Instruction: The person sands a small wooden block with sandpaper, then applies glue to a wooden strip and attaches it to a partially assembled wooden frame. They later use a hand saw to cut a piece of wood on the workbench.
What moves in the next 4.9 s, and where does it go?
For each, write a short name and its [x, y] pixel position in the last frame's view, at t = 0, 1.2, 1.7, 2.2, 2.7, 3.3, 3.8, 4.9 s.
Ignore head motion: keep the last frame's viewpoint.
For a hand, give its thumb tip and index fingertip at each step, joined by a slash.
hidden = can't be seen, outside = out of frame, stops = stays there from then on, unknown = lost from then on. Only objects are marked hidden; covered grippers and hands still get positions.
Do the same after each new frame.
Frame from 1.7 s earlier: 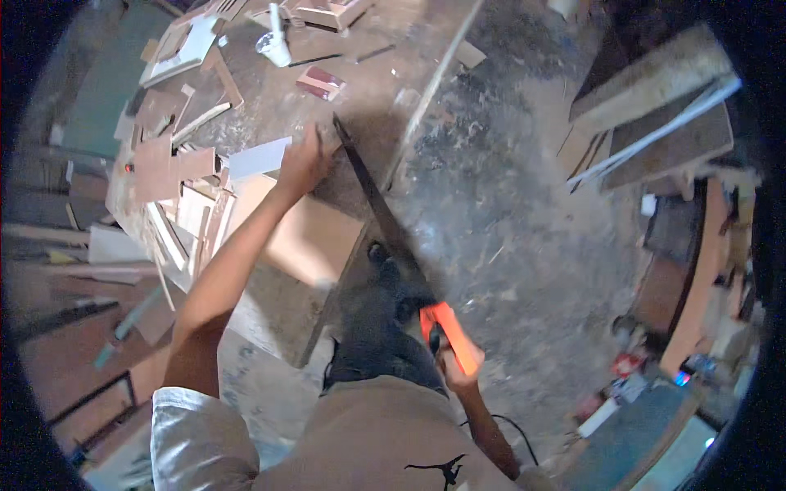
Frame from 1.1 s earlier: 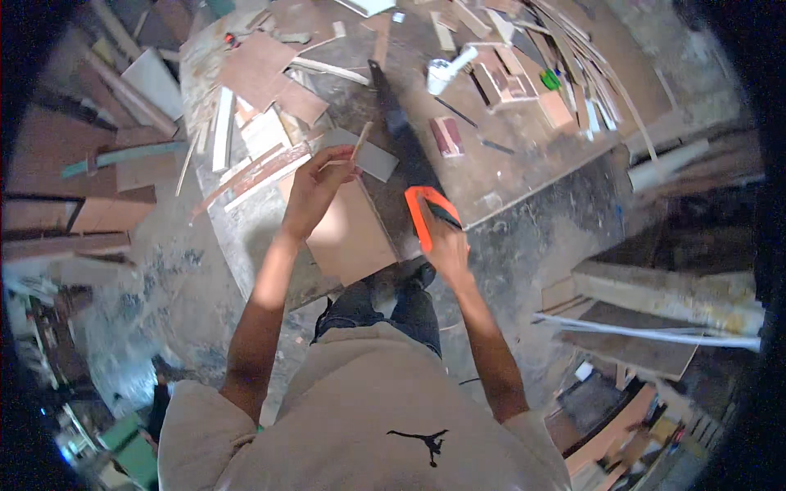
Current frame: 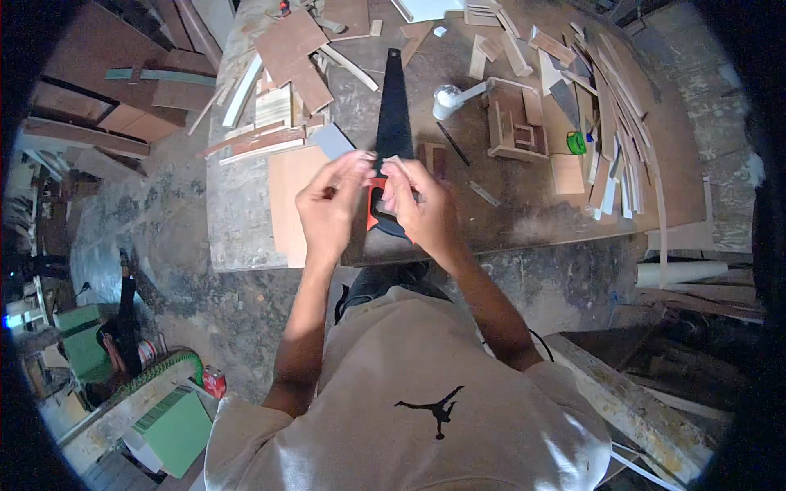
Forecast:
small flat wooden piece: [376, 161] [424, 187] [458, 177] [493, 161] [461, 168] [437, 179] [482, 182] [473, 187]
sanding block wrapped in maroon sandpaper: [432, 160] [420, 173] [478, 161] [526, 180] [495, 188] [492, 183] [503, 170] [483, 174]
left hand: [358, 165]/[358, 154] [413, 192]/[417, 185] [457, 187]/[447, 172] [494, 174]/[491, 154] [464, 177]/[466, 156] [437, 194]/[437, 166] [475, 193]/[475, 170] [462, 195]/[466, 179]
right hand: [391, 172]/[387, 173] [424, 194]/[413, 152] [494, 158]/[464, 142] [576, 193]/[522, 149] [493, 211]/[487, 159] [483, 226]/[480, 185] [512, 177]/[497, 140] [483, 171]/[470, 146]

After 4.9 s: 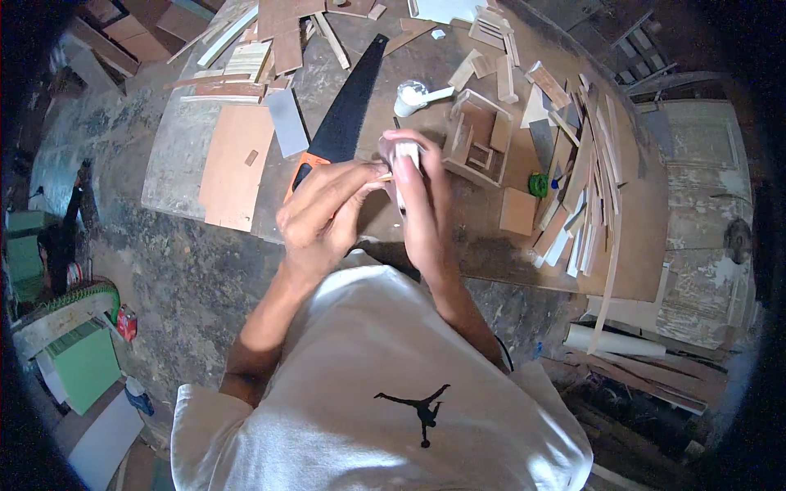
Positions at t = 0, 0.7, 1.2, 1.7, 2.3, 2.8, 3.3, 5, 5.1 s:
small flat wooden piece: [382, 178] [383, 170] [387, 173] [395, 176] [391, 168] [394, 169] [402, 175] [367, 157] [365, 157]
sanding block wrapped in maroon sandpaper: [403, 169] [413, 179] [416, 174] [416, 168] [420, 174] [423, 174] [419, 166] [399, 170] [395, 170]
left hand: [368, 184]/[375, 165] [371, 177]/[375, 160] [373, 184]/[381, 169] [379, 182]/[386, 166] [376, 175]/[382, 159] [378, 177]/[385, 161] [380, 180]/[392, 164] [380, 163]/[376, 151] [375, 163]/[371, 151]
right hand: [398, 163]/[395, 134] [416, 170]/[406, 139] [426, 167]/[413, 137] [419, 162]/[409, 137] [425, 170]/[414, 139] [429, 167]/[418, 138] [424, 156]/[410, 136] [391, 179]/[416, 138] [386, 182]/[411, 138]

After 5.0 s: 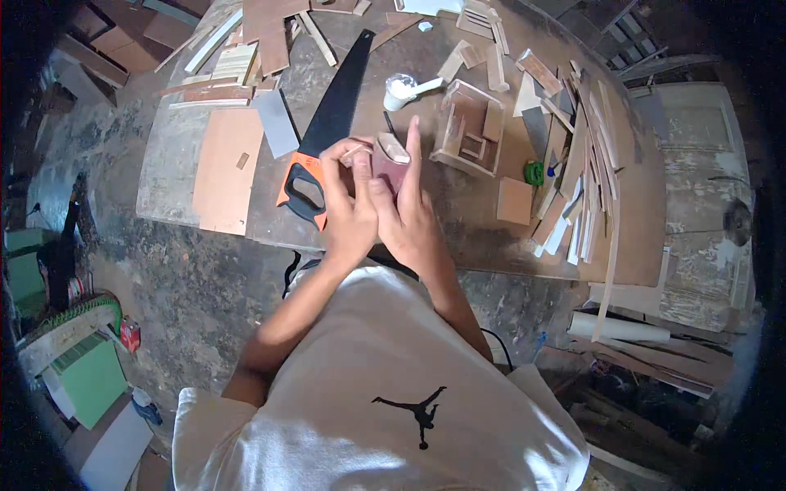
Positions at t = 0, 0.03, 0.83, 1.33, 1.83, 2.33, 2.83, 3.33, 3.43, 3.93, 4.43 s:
small flat wooden piece: [356, 152] [354, 152] [366, 164] [371, 175] [380, 191] [411, 206] [423, 213] [423, 209] [424, 216] [432, 214] [421, 212]
sanding block wrapped in maroon sandpaper: [389, 163] [386, 164] [412, 181] [406, 177] [416, 183] [450, 209] [448, 223] [451, 217] [474, 217] [459, 227] [442, 221]
left hand: [370, 158]/[365, 146] [365, 158]/[360, 146] [367, 175]/[368, 152] [377, 188]/[378, 168] [384, 196]/[388, 181] [395, 213]/[408, 198] [400, 221]/[419, 204] [408, 221]/[423, 207] [406, 225]/[425, 210] [408, 225]/[426, 210] [400, 225]/[420, 212]
right hand: [381, 173]/[406, 130] [377, 177]/[400, 130] [424, 151]/[406, 127] [406, 157]/[393, 132] [424, 171]/[408, 144] [468, 237]/[451, 163] [469, 258]/[466, 179] [482, 258]/[476, 175] [483, 249]/[472, 170] [471, 253]/[480, 189] [488, 255]/[474, 188]

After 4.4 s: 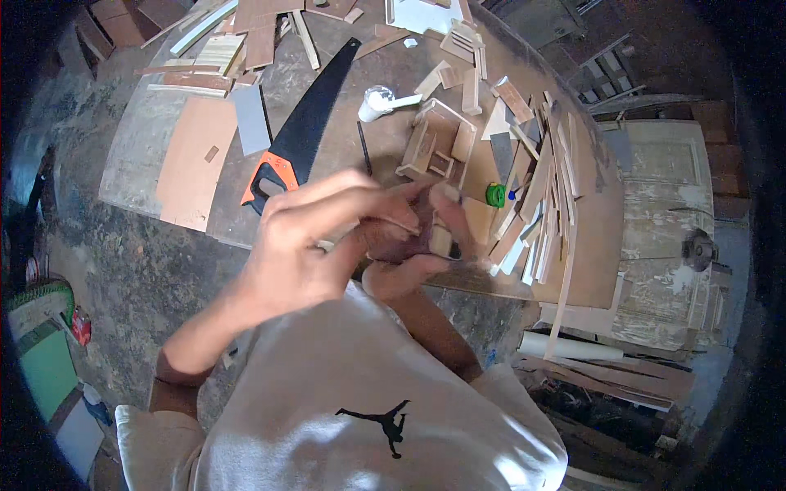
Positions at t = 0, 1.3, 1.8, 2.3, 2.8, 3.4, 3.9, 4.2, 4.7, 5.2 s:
small flat wooden piece: [398, 220] [393, 206] [397, 219] [406, 211] [402, 221] [411, 214] [381, 175] [350, 163] [357, 174] [379, 159]
sanding block wrapped in maroon sandpaper: [415, 231] [410, 226] [439, 226] [410, 224] [447, 233] [441, 241] [401, 203] [405, 194] [399, 202] [397, 190]
left hand: [375, 231]/[398, 219] [365, 217]/[390, 202] [365, 220]/[397, 202] [379, 219]/[404, 201] [372, 219]/[404, 205] [379, 213]/[406, 197] [369, 186]/[382, 168] [348, 163]/[358, 151] [354, 178]/[362, 163] [384, 170]/[388, 165]
right hand: [458, 266]/[448, 201] [451, 237]/[445, 195] [424, 237]/[421, 188] [418, 236]/[422, 197] [443, 212]/[433, 181] [390, 233]/[407, 191] [417, 221]/[420, 174] [443, 184]/[424, 152] [412, 176]/[402, 147] [421, 152]/[404, 136]

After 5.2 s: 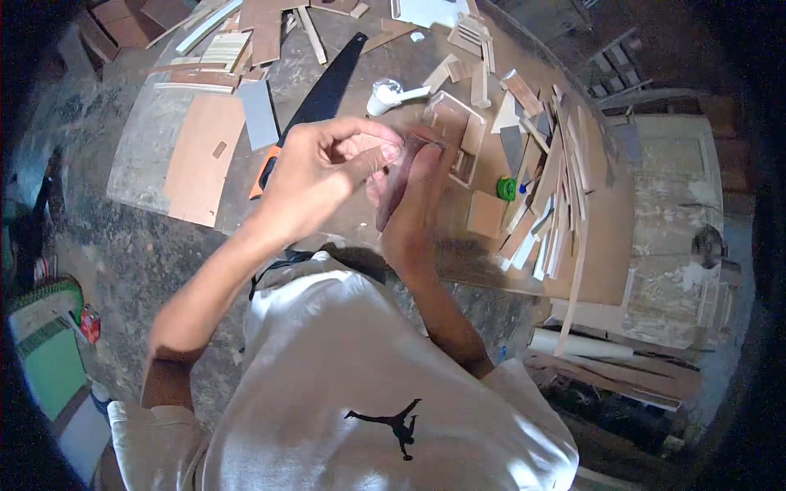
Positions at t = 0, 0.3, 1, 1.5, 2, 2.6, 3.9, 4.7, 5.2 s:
small flat wooden piece: [384, 147] [382, 156] [362, 143] [348, 145] [350, 165] [356, 169] [367, 173] [362, 169] [358, 164]
sanding block wrapped in maroon sandpaper: [404, 179] [411, 161] [405, 175] [403, 170] [386, 158] [396, 153] [403, 147] [396, 145] [394, 144]
left hand: [390, 158]/[394, 153] [391, 159]/[396, 156] [366, 145]/[368, 132] [345, 156]/[348, 131] [359, 164]/[364, 152] [364, 164]/[369, 159] [370, 171]/[373, 171] [359, 172]/[364, 161] [363, 165]/[367, 163]
right hand: [428, 140]/[410, 125] [440, 131]/[414, 119] [445, 147]/[408, 139] [439, 138]/[408, 126] [399, 124]/[382, 111] [407, 130]/[389, 122] [420, 127]/[396, 116] [420, 117]/[393, 116] [419, 117]/[390, 113]

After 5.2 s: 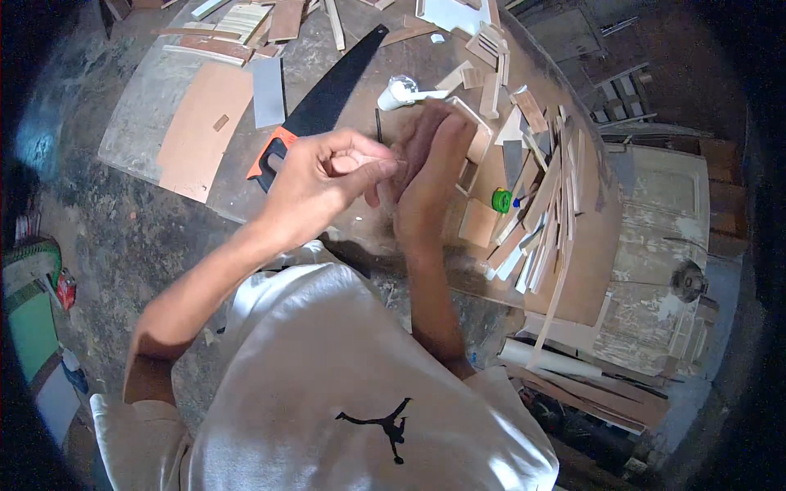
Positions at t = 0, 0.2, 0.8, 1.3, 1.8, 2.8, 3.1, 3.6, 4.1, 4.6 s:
small flat wooden piece: [382, 162] [380, 153] [383, 161] [384, 154] [388, 151] [390, 157] [392, 157] [395, 169] [388, 128] [395, 157]
sanding block wrapped in maroon sandpaper: [421, 149] [410, 165] [431, 137] [432, 139] [429, 145] [417, 157] [421, 159] [434, 149] [421, 172] [426, 159]
left hand: [388, 164]/[391, 162] [388, 161]/[391, 158] [392, 160]/[393, 160] [394, 159]/[397, 157] [397, 159]/[401, 156] [386, 163]/[389, 144] [387, 162]/[392, 143] [390, 171]/[394, 151] [385, 135]/[384, 113] [394, 162]/[391, 145]
right hand: [453, 126]/[421, 117] [449, 124]/[419, 114] [451, 116]/[420, 110] [460, 115]/[428, 110] [466, 113]/[438, 110] [433, 132]/[424, 113] [433, 136]/[431, 113] [434, 143]/[430, 118] [459, 147]/[442, 124] [458, 130]/[440, 109]

